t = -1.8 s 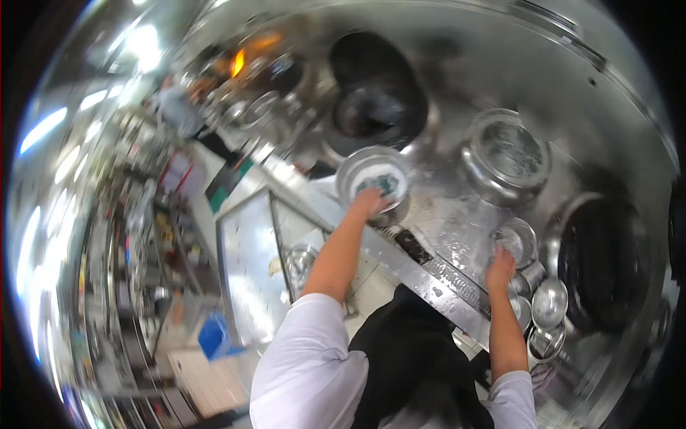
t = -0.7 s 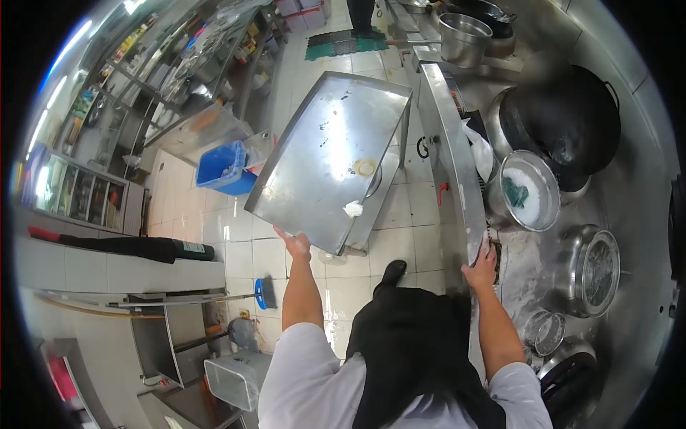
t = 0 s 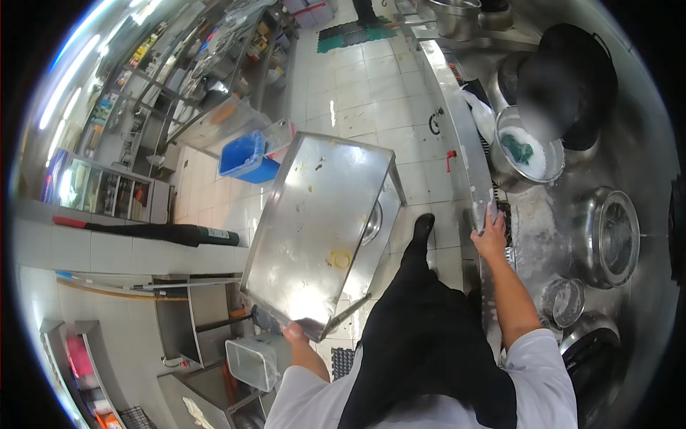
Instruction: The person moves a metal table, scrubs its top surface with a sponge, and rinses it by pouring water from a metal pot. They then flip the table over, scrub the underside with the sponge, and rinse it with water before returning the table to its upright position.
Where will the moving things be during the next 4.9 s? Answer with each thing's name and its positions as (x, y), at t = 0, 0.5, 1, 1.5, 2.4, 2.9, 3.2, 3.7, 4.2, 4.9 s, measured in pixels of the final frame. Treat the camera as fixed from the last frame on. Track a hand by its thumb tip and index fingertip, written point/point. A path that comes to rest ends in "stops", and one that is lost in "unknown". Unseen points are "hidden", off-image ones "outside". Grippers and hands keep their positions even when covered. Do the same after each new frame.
stainless steel table: (316, 231) (304, 281) (294, 295) stops
round steel pot lid: (371, 222) (371, 222) (371, 222) (371, 222) (371, 222) (371, 222) (371, 222) (354, 289) (391, 297) (499, 250)
left hand: (282, 317)/(285, 311) (301, 369)/(298, 369) (280, 307)/(270, 300) (308, 232)/(294, 228) (390, 239)/(392, 244) (363, 254)/(363, 255) (327, 263)/(324, 265) (343, 268)/(344, 268) (383, 284)/(392, 282) (515, 269)/(529, 260)
right hand: (475, 233)/(490, 202) (475, 237)/(488, 207) (451, 219)/(457, 197) (326, 156)/(322, 146) (313, 261)/(309, 275) (321, 277)/(316, 292) (312, 265)/(307, 278) (314, 272)/(312, 286) (313, 279)/(314, 294) (334, 230)/(331, 250)

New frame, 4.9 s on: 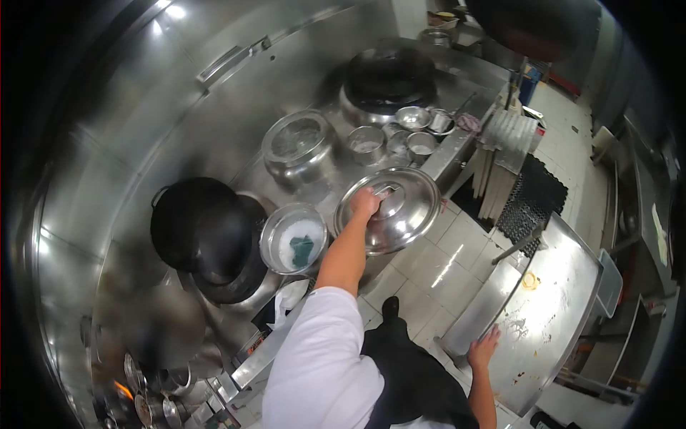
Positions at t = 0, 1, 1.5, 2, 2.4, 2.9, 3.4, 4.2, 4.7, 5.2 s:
green scouring sponge: (301, 250) (301, 250) (301, 250) (301, 250) (301, 250) hidden hidden hidden (303, 244) (306, 202)
round steel pot lid: (388, 209) (362, 195) stops
small steel pot: (367, 145) (364, 134) (290, 121) (294, 132) (316, 119) (504, 287) (519, 329) (322, 176) (295, 191) hidden
crumpled white tissue: (543, 240) (543, 240) (543, 240) (543, 240) (526, 208) hidden hidden hidden hidden hidden
left hand: (388, 190)/(372, 188) (368, 152)/(366, 143) (297, 122)/(293, 122) (290, 124)/(287, 123) (298, 115)/(298, 117) (502, 291)/(501, 289) (513, 358)/(512, 355) (329, 171)/(328, 173) (317, 258)/(314, 242) (306, 212)/(311, 199)
right hand: (474, 339)/(489, 325) (484, 335)/(503, 317) (485, 331)/(507, 316) (526, 273)/(544, 264) (522, 214)/(529, 210) (512, 304)/(522, 295) (517, 339)/(529, 326) (471, 332)/(492, 329) (475, 350)/(493, 332) (494, 382)/(510, 388)

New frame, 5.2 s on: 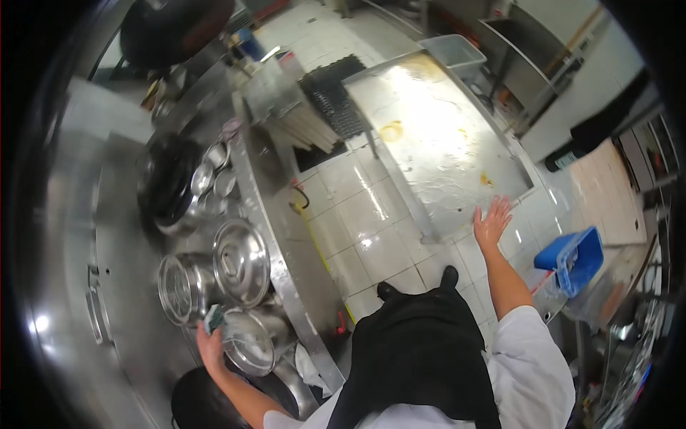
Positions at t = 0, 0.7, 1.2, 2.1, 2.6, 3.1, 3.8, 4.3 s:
green scouring sponge: (214, 319) (503, 165) (472, 150) (518, 178) (494, 187) (510, 177) (463, 209) (408, 154)
left hand: (220, 324)/(213, 314) (498, 183)/(506, 167) (470, 166)/(472, 149) (513, 180)/(518, 173) (487, 200)/(502, 197) (506, 193)/(519, 188) (458, 220)/(458, 215) (400, 157)/(404, 157)
right hand: (476, 208)/(492, 192) (530, 183)/(530, 182) (530, 181)/(526, 179) (525, 175)/(519, 180) (527, 176)/(521, 182) (528, 176)/(521, 182) (527, 174)/(531, 180) (527, 172)/(532, 174)

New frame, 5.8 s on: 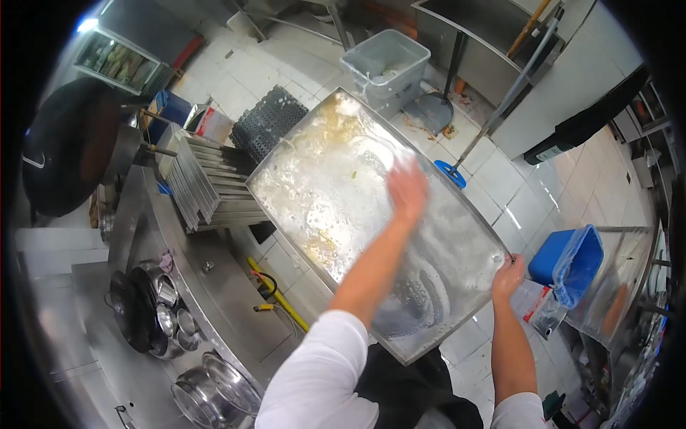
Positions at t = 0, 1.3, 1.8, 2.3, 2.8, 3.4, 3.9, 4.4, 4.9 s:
green scouring sponge: (405, 172) (306, 134) (265, 183) (341, 278) (298, 220) (295, 186) (258, 191) (277, 150) (335, 95)
left hand: (418, 171)/(408, 153) (313, 136)/(309, 126) (273, 187)/(268, 186) (353, 274)/(340, 266) (309, 213)/(292, 202) (303, 184)/(296, 170) (255, 199)/(260, 181) (272, 149)/(270, 142) (327, 94)/(325, 89)

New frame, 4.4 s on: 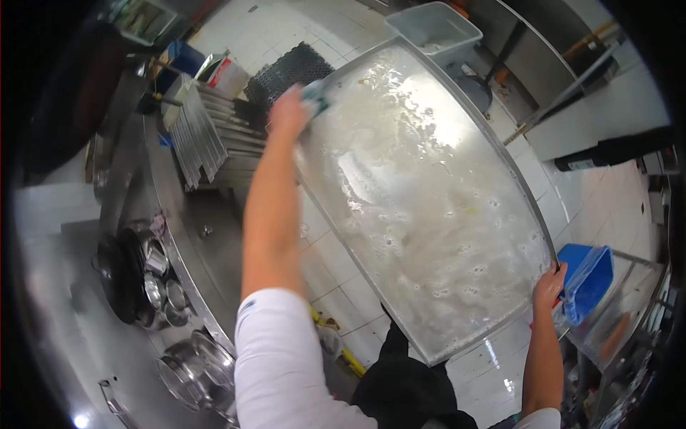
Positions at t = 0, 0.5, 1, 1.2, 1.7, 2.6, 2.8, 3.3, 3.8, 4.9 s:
green scouring sponge: (309, 101) (387, 50) (420, 59) (473, 116) (553, 247) (357, 56) (298, 99) (300, 176) (401, 310) (496, 317)
left hand: (304, 98)/(301, 91) (378, 48)/(376, 42) (410, 60)/(422, 54) (465, 116)/(474, 110) (539, 243)/(549, 237) (367, 61)/(352, 53) (308, 102)/(293, 96) (314, 173)/(306, 182) (415, 309)/(403, 310) (489, 318)/(506, 300)
right hand: (555, 261)/(556, 262) (554, 260)/(556, 262) (554, 261)/(556, 261) (554, 260)/(556, 261) (555, 260)/(558, 258) (554, 252)/(557, 255) (558, 248)/(559, 253) (554, 243)/(555, 246) (550, 243)/(554, 235) (522, 368)/(515, 367)

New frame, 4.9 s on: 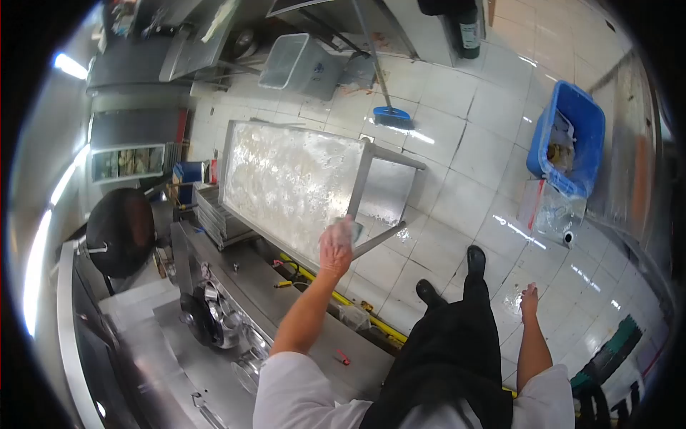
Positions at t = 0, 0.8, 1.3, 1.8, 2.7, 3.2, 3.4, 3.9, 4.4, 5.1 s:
green scouring sponge: (347, 230) (298, 264) (287, 243) (286, 239) (230, 132) (268, 106) (340, 118) (255, 115) (289, 174) (250, 148)
left hand: (347, 234)/(337, 212) (309, 267)/(304, 250) (287, 237)/(286, 239) (289, 233)/(281, 236) (230, 131)/(232, 131) (270, 105)/(272, 104) (337, 124)/(341, 119) (267, 123)/(256, 108) (298, 182)/(285, 162) (253, 147)/(246, 141)
right hand: (530, 281)/(528, 282) (522, 270)/(520, 273) (347, 167)/(368, 161) (415, 152)/(421, 142) (363, 161)/(383, 156) (363, 160)/(382, 161) (356, 155)/(373, 154) (360, 157)/(373, 151) (325, 171)/(328, 148) (291, 150)/(291, 129)

